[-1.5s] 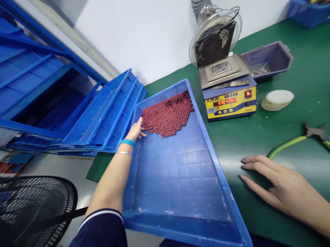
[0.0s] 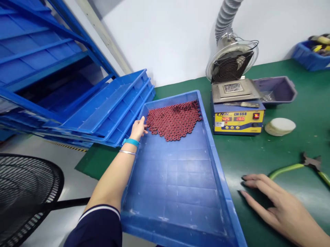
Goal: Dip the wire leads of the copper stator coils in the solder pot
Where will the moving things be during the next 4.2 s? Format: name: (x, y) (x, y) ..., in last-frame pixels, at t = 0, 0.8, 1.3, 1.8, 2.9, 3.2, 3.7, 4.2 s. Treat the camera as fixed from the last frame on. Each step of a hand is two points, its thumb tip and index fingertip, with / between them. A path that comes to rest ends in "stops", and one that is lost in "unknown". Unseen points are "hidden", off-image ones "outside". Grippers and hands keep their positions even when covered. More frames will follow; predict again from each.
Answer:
left hand: (143, 117)/(144, 121) (148, 127)/(147, 126) (150, 125)/(147, 125) (151, 132)/(147, 132) (160, 133)/(153, 134) (159, 134)/(153, 132) (152, 132)/(147, 127) (151, 129)/(147, 125)

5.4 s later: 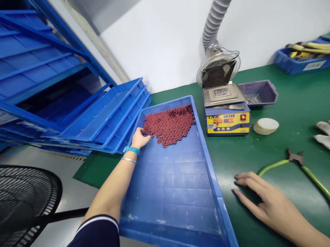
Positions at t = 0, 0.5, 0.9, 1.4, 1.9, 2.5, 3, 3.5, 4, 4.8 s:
left hand: (151, 136)/(145, 131) (151, 138)/(144, 131) (152, 137)/(146, 131) (151, 135)/(145, 130) (150, 135)/(144, 130) (150, 136)/(145, 131) (151, 135)/(144, 130) (150, 133)/(145, 131) (151, 134)/(142, 125) (146, 123)/(146, 126)

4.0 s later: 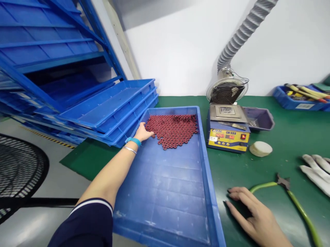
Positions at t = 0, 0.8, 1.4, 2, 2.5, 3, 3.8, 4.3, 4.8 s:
left hand: (153, 134)/(146, 124) (150, 122)/(149, 125) (148, 127)/(146, 124) (148, 134)/(144, 130) (148, 132)/(146, 130) (150, 135)/(148, 133) (151, 136)/(147, 132) (150, 133)/(149, 131) (151, 121)/(148, 122)

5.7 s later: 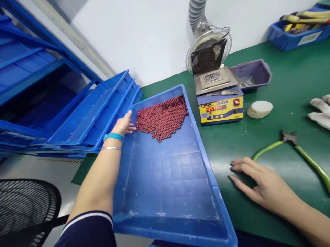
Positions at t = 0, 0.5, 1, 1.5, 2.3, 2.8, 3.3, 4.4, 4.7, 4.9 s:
left hand: (132, 111)/(133, 120) (130, 120)/(133, 128) (131, 122)/(135, 127) (127, 123)/(134, 128) (125, 125)/(136, 129) (126, 125)/(137, 128) (125, 125)/(135, 128) (148, 135)/(145, 134) (164, 146)/(153, 137) (168, 139)/(155, 134)

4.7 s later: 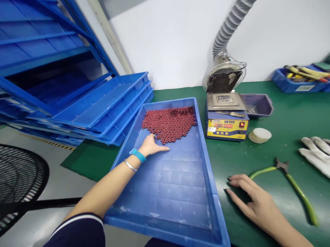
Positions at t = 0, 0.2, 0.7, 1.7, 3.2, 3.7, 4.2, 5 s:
left hand: (168, 149)/(158, 138) (172, 143)/(160, 136) (161, 138)/(155, 135) (150, 133)/(146, 133) stops

